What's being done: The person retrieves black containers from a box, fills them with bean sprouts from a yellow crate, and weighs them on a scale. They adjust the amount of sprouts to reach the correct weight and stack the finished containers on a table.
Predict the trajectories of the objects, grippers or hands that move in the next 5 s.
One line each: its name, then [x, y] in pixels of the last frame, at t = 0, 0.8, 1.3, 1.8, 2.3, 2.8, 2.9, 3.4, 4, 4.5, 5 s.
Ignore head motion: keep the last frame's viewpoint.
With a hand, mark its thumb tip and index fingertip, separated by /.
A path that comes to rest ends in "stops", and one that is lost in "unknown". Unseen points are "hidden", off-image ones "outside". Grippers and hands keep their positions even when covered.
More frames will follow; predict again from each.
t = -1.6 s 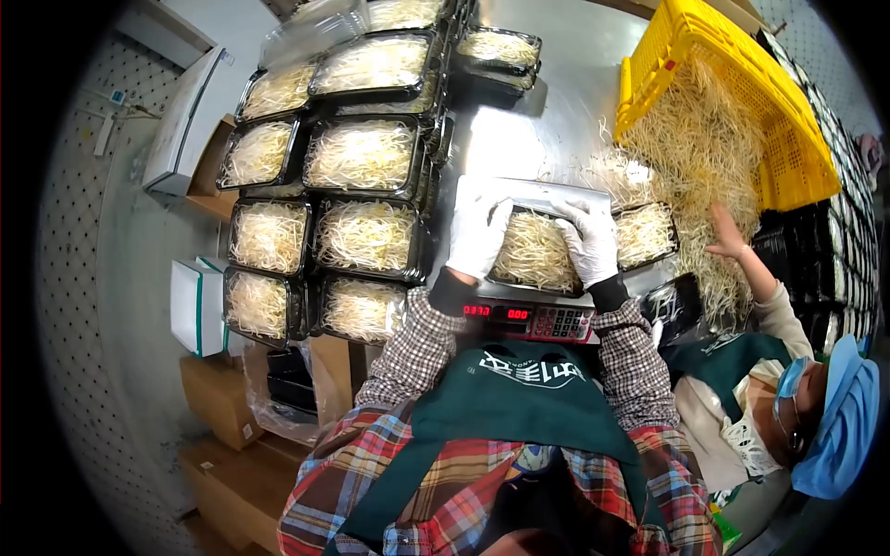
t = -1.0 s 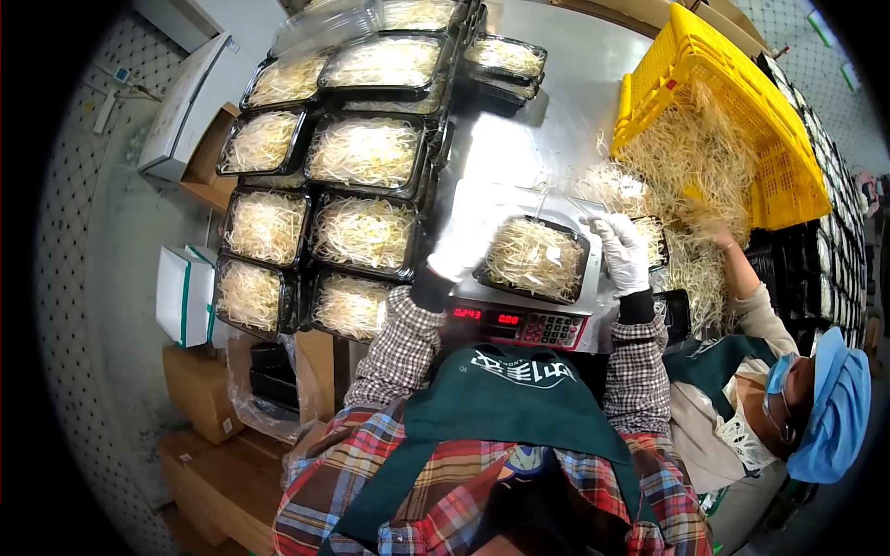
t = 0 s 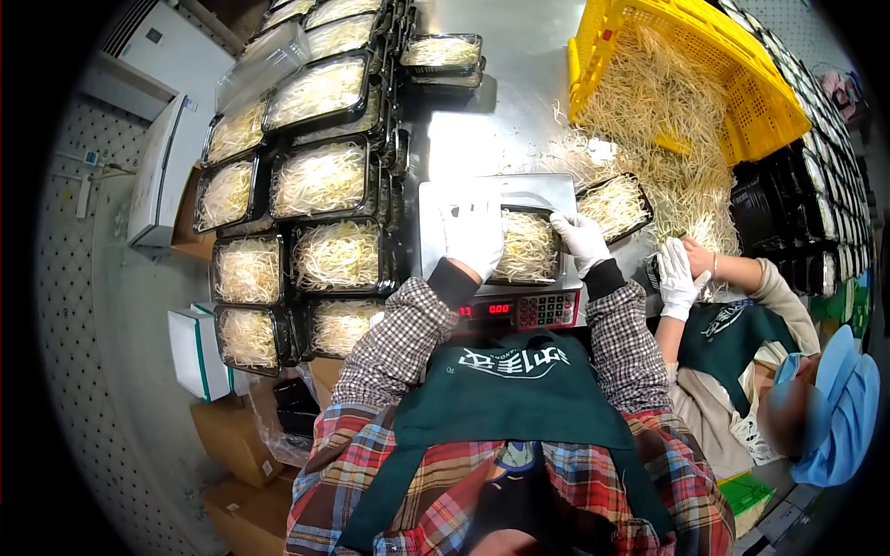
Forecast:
black tray of bean sprouts: [512, 246] [509, 247] [509, 247] [499, 246] [496, 247] [488, 239] [490, 239] [488, 251] [482, 254] [490, 250] [487, 248]
clear plastic lid: [512, 245] [509, 246] [509, 246] [499, 245] [496, 246] [488, 239] [490, 238] [488, 250] [482, 254] [490, 250] [487, 247]
left hand: [501, 224]/[494, 191] [518, 237]/[510, 195] [517, 239]/[508, 193] [525, 246]/[518, 199] [522, 247]/[515, 202] [503, 235]/[505, 203] [489, 225]/[487, 192] [448, 216]/[458, 207] [448, 223]/[452, 229] [453, 217]/[458, 214] [452, 265]/[449, 262]
right hand: [550, 219]/[548, 220] [538, 217]/[534, 211] [538, 217]/[527, 214] [536, 212]/[534, 213] [538, 270]/[545, 269] [508, 221]/[516, 197] [508, 223]/[512, 195] [511, 232]/[508, 197] [476, 249]/[486, 203] stops

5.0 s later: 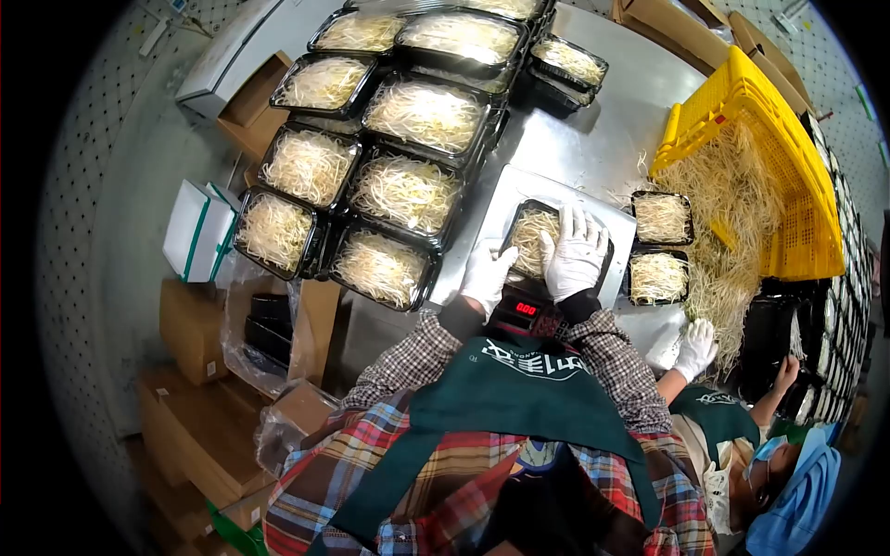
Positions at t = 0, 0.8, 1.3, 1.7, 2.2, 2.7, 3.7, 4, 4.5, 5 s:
black tray of bean sprouts: [553, 247] [556, 267] [552, 275] [547, 283] [547, 271] [563, 247] [577, 45] stops
clear plastic lid: [553, 247] [556, 271] [552, 281] [547, 290] [547, 272] [563, 247] [578, 43] stops
black tray of bean sprouts: [662, 218] [662, 218] [662, 218] [662, 218] [662, 218] [662, 218] [662, 218] [661, 220] [660, 196] [583, 236]
left hand: [516, 249]/[511, 245] [530, 242]/[532, 228] [533, 258]/[540, 241] [537, 264]/[544, 249] [533, 238]/[528, 228] [518, 261]/[514, 251] [564, 71]/[564, 62] [620, 179]/[621, 174] [621, 169]/[619, 161] [557, 195]/[544, 145]
right hand: [542, 238]/[569, 206] [586, 245]/[589, 237] [579, 267]/[587, 258] [567, 270]/[573, 260] [589, 245]/[588, 240] [604, 222]/[603, 220] [695, 268]/[699, 260] [696, 231]/[697, 227] [703, 223]/[704, 213] [635, 243]/[652, 228]

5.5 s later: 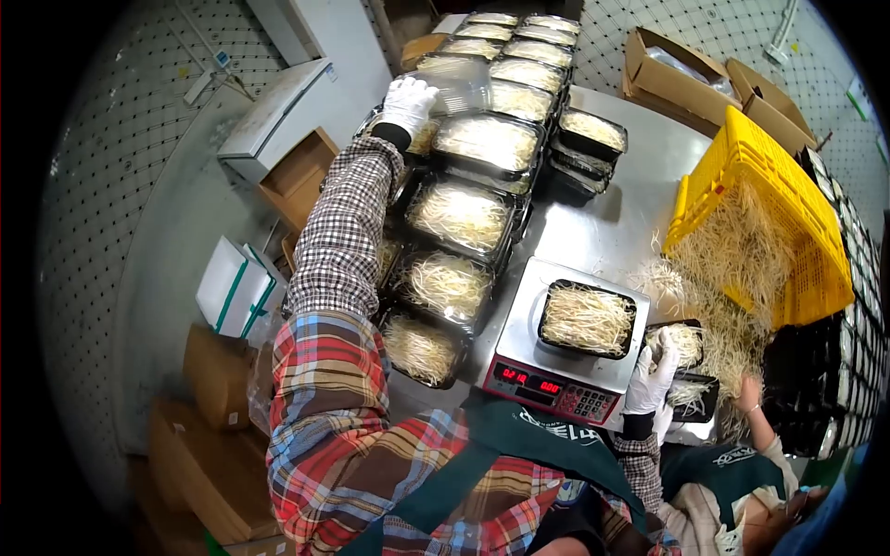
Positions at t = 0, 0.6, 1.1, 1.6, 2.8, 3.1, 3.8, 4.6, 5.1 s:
black tray of bean sprouts: [587, 320] [587, 320] [587, 320] [587, 323] [580, 344] [587, 341] [577, 331] [570, 347] [566, 358]
clear plastic lid: [448, 83] [583, 247] [590, 309] [590, 320] [584, 345] [589, 341] [578, 329] [573, 351] [567, 363]
left hand: [427, 102]/[432, 96] [576, 277]/[574, 270] [553, 290]/[555, 274] [557, 287]/[556, 279] [554, 313]/[565, 309] [567, 311]/[570, 298] [535, 329]/[530, 325] [548, 325]/[547, 316] [549, 338]/[552, 327]
right hand: [650, 348]/[667, 331] [684, 292]/[677, 263] [630, 305]/[634, 293] [618, 310]/[616, 295] [617, 321]/[616, 315] [621, 329]/[621, 319] [600, 367]/[604, 369] [595, 320]/[599, 308] [589, 339]/[595, 333]

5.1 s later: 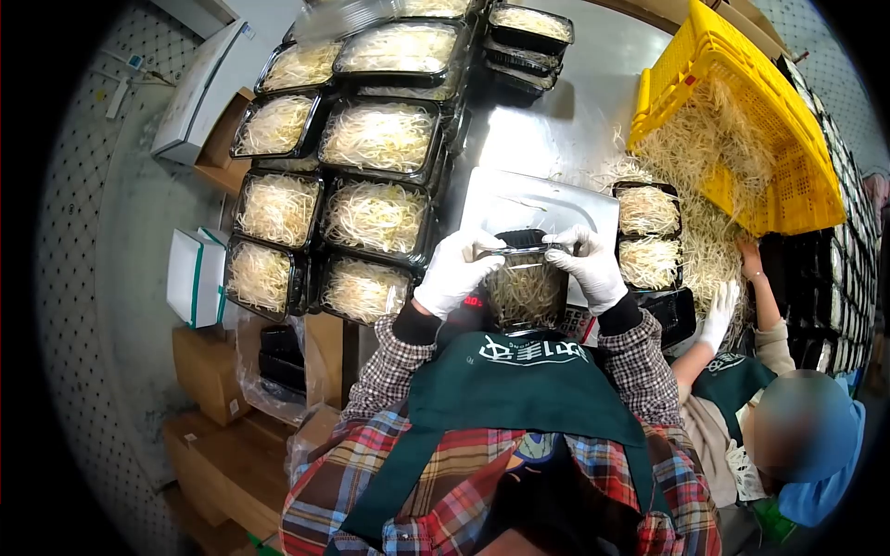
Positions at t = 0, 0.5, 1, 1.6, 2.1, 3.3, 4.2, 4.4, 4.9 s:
left hand: [500, 262]/[501, 249] [508, 259]/[510, 247] [516, 267]/[518, 254] [520, 265]/[518, 256] [517, 274]/[515, 259] [505, 261]/[504, 252] [509, 269]/[511, 255] [510, 267]/[510, 257] [511, 238]/[511, 232]
right hand: [548, 258]/[555, 249] [546, 269]/[553, 259] [534, 272]/[538, 257] [529, 266]/[534, 254] [528, 266]/[524, 254] [549, 268]/[551, 247] [535, 268]/[539, 255] [536, 263]/[537, 249] [544, 250]/[550, 237]

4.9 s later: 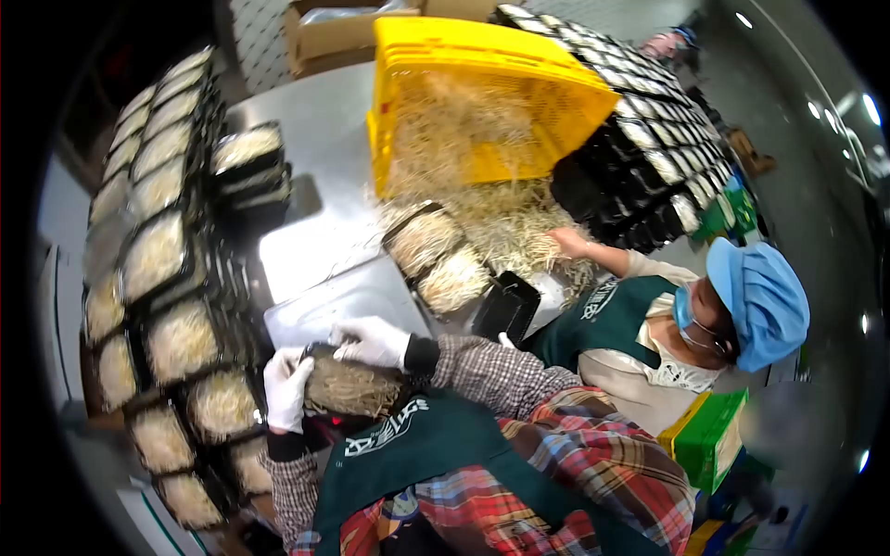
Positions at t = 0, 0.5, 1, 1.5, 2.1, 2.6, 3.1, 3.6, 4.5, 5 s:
black tray of bean sprouts: [352, 384] [362, 391] [373, 395] [358, 374] [346, 360] [349, 347] [350, 356] [344, 394] [362, 387] [357, 416]
clear plastic lid: [352, 388] [362, 394] [373, 396] [358, 374] [346, 360] [349, 347] [354, 361] [352, 405] [369, 395] [365, 424]
left hand: [313, 362]/[309, 358] [319, 359]/[321, 364] [322, 391]/[320, 391] [307, 374]/[302, 370] [317, 403]/[318, 400] [305, 380]/[302, 372] [311, 369]/[305, 363] [340, 386]/[326, 373] [322, 404]/[314, 392] [350, 424]/[340, 411]
right hand: [340, 355]/[337, 342] [356, 353]/[353, 346] [395, 357]/[394, 349] [400, 362]/[404, 356] [397, 360]/[400, 354] [397, 363]/[403, 363] [389, 379]/[407, 339] [351, 378]/[341, 361] [407, 352]/[399, 338] [377, 411]/[360, 395]

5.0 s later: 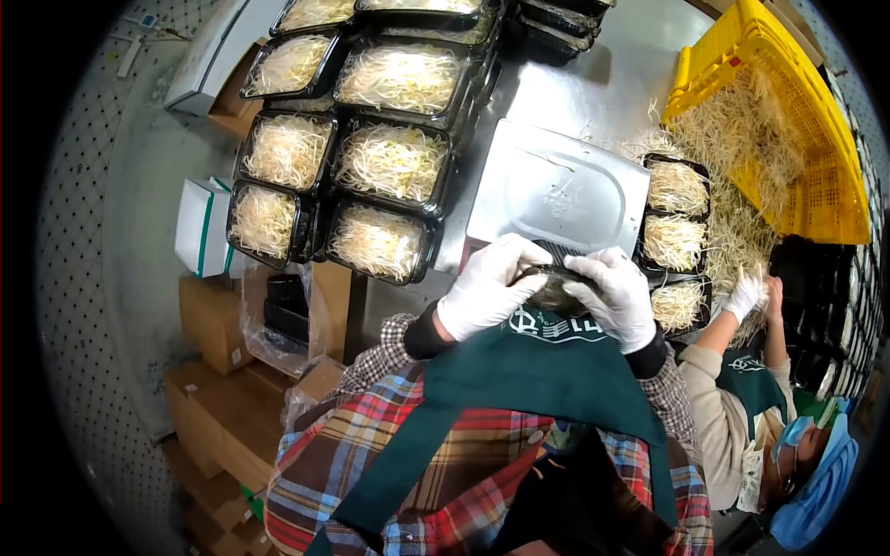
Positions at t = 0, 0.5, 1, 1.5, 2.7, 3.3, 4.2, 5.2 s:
black tray of bean sprouts: [552, 278] [536, 283] [536, 286] [576, 213] outside outside outside hidden
clear plastic lid: [552, 291] [536, 292] [536, 295] [576, 213] outside outside outside hidden
black tray of bean sprouts: [677, 186] [677, 186] [677, 186] [677, 186] [677, 186] [677, 186] [693, 147] [584, 190]
left hand: [538, 279]/[542, 260] [521, 271]/[522, 259] [486, 284]/[488, 272] [528, 181]/[530, 161] [548, 5]/[558, 14] [622, 65]/[612, 63] [652, 99]/[653, 97] [576, 210]/[576, 150]
right hand: [573, 290]/[574, 262] [549, 274]/[553, 261] [575, 278]/[582, 267] [645, 178]/[643, 176] outside outside [727, 154]/[726, 145] [588, 206]/[598, 158]

